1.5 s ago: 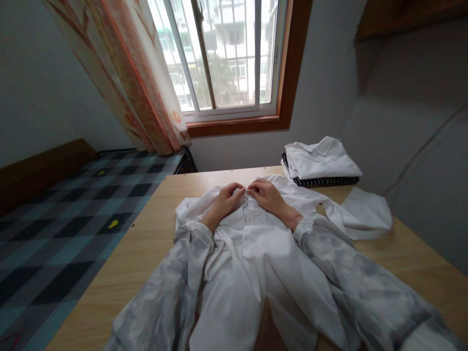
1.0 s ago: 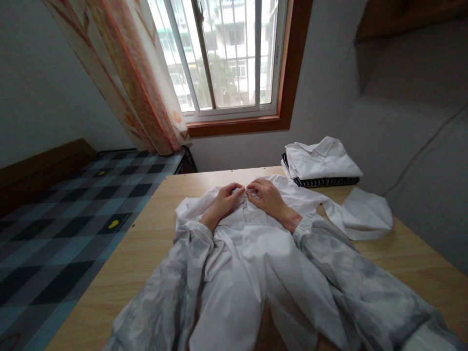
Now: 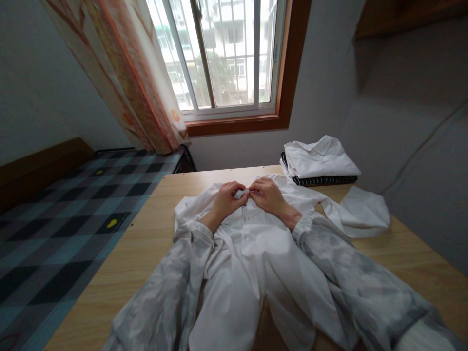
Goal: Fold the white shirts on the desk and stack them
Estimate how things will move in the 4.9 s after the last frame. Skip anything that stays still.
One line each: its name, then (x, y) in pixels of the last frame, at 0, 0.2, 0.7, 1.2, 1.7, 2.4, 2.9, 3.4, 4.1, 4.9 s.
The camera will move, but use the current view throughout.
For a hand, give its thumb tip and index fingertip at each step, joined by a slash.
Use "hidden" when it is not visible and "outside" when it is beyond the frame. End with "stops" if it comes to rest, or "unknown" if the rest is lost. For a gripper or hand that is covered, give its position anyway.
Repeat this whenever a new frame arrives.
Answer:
left hand: (248, 195)/(245, 194) (246, 195)/(244, 194) (246, 195)/(245, 193) (245, 194)/(245, 194) (245, 194)/(244, 195) (245, 189)/(244, 191) (249, 192)/(247, 192) (247, 190)/(248, 189) (237, 194)/(238, 189) (240, 199)/(236, 201)
right hand: (250, 192)/(248, 195) (249, 192)/(246, 195) (249, 192)/(246, 195) (248, 192)/(246, 196) (247, 193)/(247, 196) (249, 191)/(250, 194) (248, 190)/(249, 192) (250, 187)/(251, 187) (242, 201)/(247, 199) (248, 198)/(247, 199)

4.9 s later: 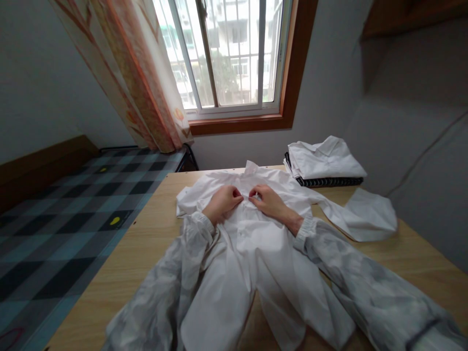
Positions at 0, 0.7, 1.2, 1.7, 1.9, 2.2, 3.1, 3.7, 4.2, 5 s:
left hand: (242, 199)/(239, 201) (250, 192)/(247, 196) (251, 192)/(247, 197) (248, 194)/(247, 196) (247, 194)/(246, 196) (250, 193)/(248, 197) (249, 196)/(248, 196) stops
right hand: (250, 198)/(250, 199) (249, 192)/(251, 194) stops

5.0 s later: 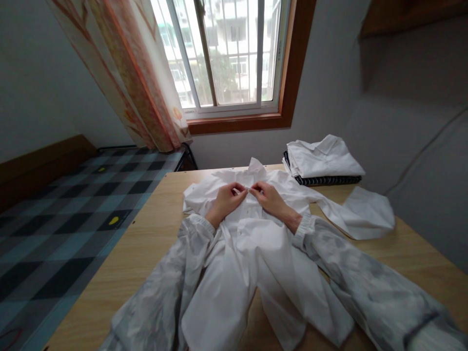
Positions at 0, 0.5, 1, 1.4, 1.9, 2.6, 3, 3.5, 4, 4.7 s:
white long-sleeved button-up shirt: (251, 228) (251, 229) (251, 229) (251, 229) (246, 224) (245, 213) (245, 209) stops
left hand: (247, 192)/(246, 193) (249, 190)/(247, 192) (250, 191)/(247, 193) (250, 191)/(247, 194) (240, 204)/(244, 190) (234, 212)/(234, 204) (234, 199)/(239, 201) (239, 202)/(239, 200) (239, 198)/(239, 199) (240, 198)/(241, 199)
right hand: (250, 190)/(250, 193) (250, 189)/(250, 193) (250, 190)/(250, 193) (250, 190)/(251, 194) (255, 200)/(251, 190) (262, 203)/(251, 193) (247, 195)/(245, 196) (246, 199)/(246, 200) (246, 194)/(244, 197) (242, 195)/(240, 195)

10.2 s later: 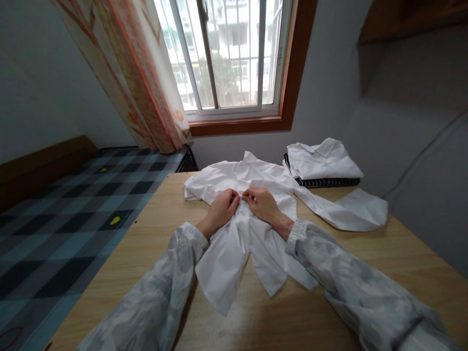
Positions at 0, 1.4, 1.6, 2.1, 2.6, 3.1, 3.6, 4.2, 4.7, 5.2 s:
white long-sleeved button-up shirt: (244, 210) (243, 210) (244, 209) (243, 204) (242, 199) stops
left hand: (240, 197)/(239, 200) (241, 196)/(237, 201) (239, 197)/(237, 200) (222, 209)/(227, 204) (228, 210)/(227, 209) (227, 212)/(229, 208) (239, 210)/(234, 212) (240, 206)/(241, 202) (244, 204)/(243, 200) (241, 202)/(241, 199)
right hand: (244, 197)/(243, 201) (242, 198)/(242, 200) (244, 198)/(242, 200) (254, 195)/(253, 195) (241, 223)/(245, 218) (271, 196)/(270, 199) (250, 198)/(250, 190) (248, 192)/(248, 195) (247, 195)/(243, 197) (246, 200)/(243, 200)

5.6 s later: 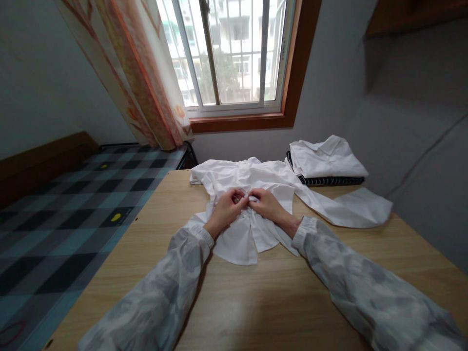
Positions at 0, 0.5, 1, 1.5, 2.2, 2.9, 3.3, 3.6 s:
right hand: (249, 202)/(246, 202) (251, 192)/(250, 192) (247, 196)/(248, 197) (247, 194)/(248, 198) (247, 198)/(246, 200) stops

